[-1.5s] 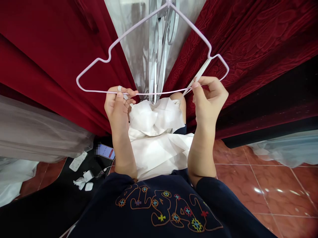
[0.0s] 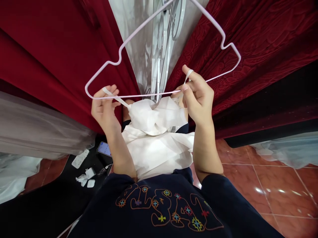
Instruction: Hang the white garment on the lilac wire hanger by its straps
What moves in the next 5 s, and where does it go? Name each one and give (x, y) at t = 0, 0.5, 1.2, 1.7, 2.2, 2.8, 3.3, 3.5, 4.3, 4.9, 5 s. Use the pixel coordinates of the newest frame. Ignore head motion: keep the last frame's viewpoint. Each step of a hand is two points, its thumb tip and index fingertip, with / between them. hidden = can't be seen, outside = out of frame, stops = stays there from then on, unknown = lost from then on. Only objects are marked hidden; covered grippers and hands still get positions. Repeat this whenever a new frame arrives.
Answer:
lilac wire hanger: (168, 56) (169, 55) (173, 54) (169, 53) (167, 55) (172, 55) (170, 54) (169, 54) (161, 54) (156, 57) (155, 55)
left hand: (108, 94)/(108, 89) (96, 77)/(81, 67) (102, 67)/(100, 59) (83, 81)/(104, 99) (77, 85)/(105, 100) (80, 82)/(108, 99) (127, 90)/(135, 95) (130, 96)/(136, 95) (118, 82)/(129, 95) (120, 85)/(132, 96) (119, 85)/(131, 97)
right hand: (183, 87)/(182, 68) (174, 91)/(176, 72) (179, 92)/(182, 71) (247, 80)/(256, 64) (222, 68)/(231, 51) (200, 82)/(198, 75) (164, 95)/(162, 93) (161, 93)/(161, 94) (173, 93)/(167, 94) (192, 76)/(205, 69) (190, 77)/(202, 68)

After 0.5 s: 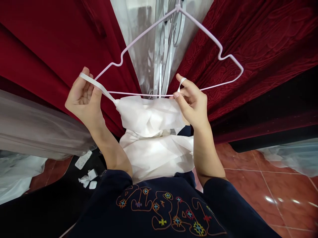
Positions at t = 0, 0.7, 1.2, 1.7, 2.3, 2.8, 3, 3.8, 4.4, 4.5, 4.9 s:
lilac wire hanger: (170, 61) (173, 60) (170, 60) (168, 61) (173, 61) (170, 60) (170, 61) (162, 61) (157, 63) stops
white strappy garment: (155, 136) (159, 138) (162, 137) (162, 137) (161, 138) (159, 137) (158, 139) (157, 138) (161, 138) stops
left hand: (101, 83)/(88, 73) (107, 73)/(105, 66) (89, 86)/(108, 102) (84, 89)/(109, 103) (87, 87)/(112, 103) (130, 94)/(138, 99) (132, 100)/(138, 99) (121, 87)/(131, 99) stops
right hand: (175, 95)/(177, 76) (180, 96)/(183, 76) (248, 84)/(256, 69) (221, 73)/(230, 57) (199, 87)/(197, 80) (166, 99)/(163, 96) (162, 97)/(162, 97) (174, 97)/(168, 98) (193, 80)/(206, 73) (191, 81)/(203, 73) (192, 87)/(196, 80)

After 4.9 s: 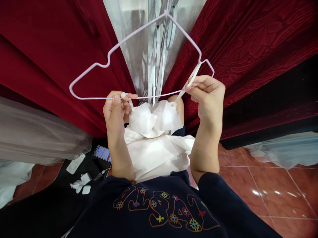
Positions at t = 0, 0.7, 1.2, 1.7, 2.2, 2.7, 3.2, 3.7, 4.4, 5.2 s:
lilac wire hanger: (152, 65) (156, 65) (157, 64) (165, 64) (165, 65) (164, 65) (165, 64) (162, 61) (159, 64) (159, 64)
left hand: (117, 89)/(126, 101) (114, 87)/(123, 103) (117, 88)/(126, 102) (107, 100)/(106, 93) (97, 108)/(87, 103) (119, 90)/(113, 80) (124, 86)/(113, 83) (104, 88)/(112, 96) (97, 87)/(105, 97) (101, 90)/(111, 99)
right hand: (184, 88)/(187, 82) (232, 78)/(242, 65) (232, 86)/(239, 74) (171, 101)/(180, 80) (174, 96)/(189, 72) (169, 98)/(182, 76) (170, 99)/(182, 78) (186, 93)/(196, 80) (199, 71)/(210, 70) (160, 102)/(158, 97)

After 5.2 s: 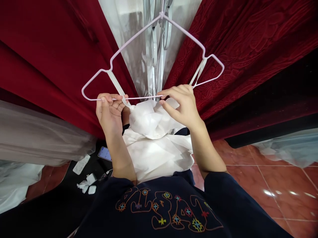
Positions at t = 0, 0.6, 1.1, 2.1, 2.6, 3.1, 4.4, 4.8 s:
lilac wire hanger: (157, 65) (157, 64) (158, 64) (148, 67) (149, 67) (150, 67) (160, 68) (164, 65)
left hand: (101, 93)/(111, 102) (126, 103)/(133, 104) (55, 95)/(78, 76) (101, 92)/(125, 105) (95, 92)/(124, 105) (97, 92)/(124, 107) (99, 111)/(82, 102) (101, 114)/(83, 98)
right hand: (159, 103)/(157, 97) (160, 97)/(158, 98) (162, 97)/(161, 99) (191, 86)/(196, 77) (192, 82)/(190, 82) unknown

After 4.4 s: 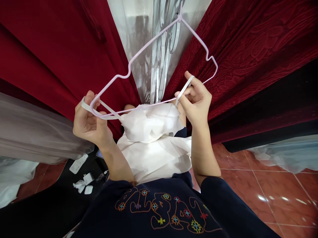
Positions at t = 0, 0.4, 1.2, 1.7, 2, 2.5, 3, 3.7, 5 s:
lilac wire hanger: (166, 70) (170, 68) (172, 67) (172, 67) (170, 67) (163, 66) (162, 67) (168, 67) (170, 67)
left hand: (106, 109)/(89, 99) (108, 112)/(90, 95) (122, 94)/(111, 81) (129, 83)/(130, 71) (103, 85)/(107, 84) (91, 87)/(108, 106) (94, 89)/(107, 103) (102, 88)/(113, 105) unknown
right hand: (175, 95)/(185, 74) (175, 95)/(188, 74) (175, 95)/(186, 76) (174, 97)/(186, 77) (173, 97)/(185, 77) (230, 82)/(231, 79) (205, 71)/(208, 70) (172, 101)/(168, 99) (169, 101)/(163, 103)

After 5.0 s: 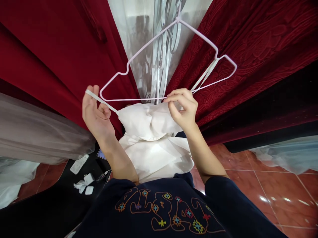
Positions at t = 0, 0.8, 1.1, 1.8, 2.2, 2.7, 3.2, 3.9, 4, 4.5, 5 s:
lilac wire hanger: (171, 67) (161, 69) (161, 69) (157, 69) (158, 69) (160, 69) (163, 69) (171, 69) (170, 68) (162, 69) (161, 70)
right hand: (170, 102)/(164, 103) (165, 104)/(158, 108) (194, 88)/(194, 87) (198, 85)/(197, 90) (186, 87)/(188, 85) (236, 75)/(235, 56) (250, 93)/(269, 81) (197, 98)/(202, 88) (182, 100)/(183, 91) (165, 106)/(165, 91) (168, 103)/(170, 85)

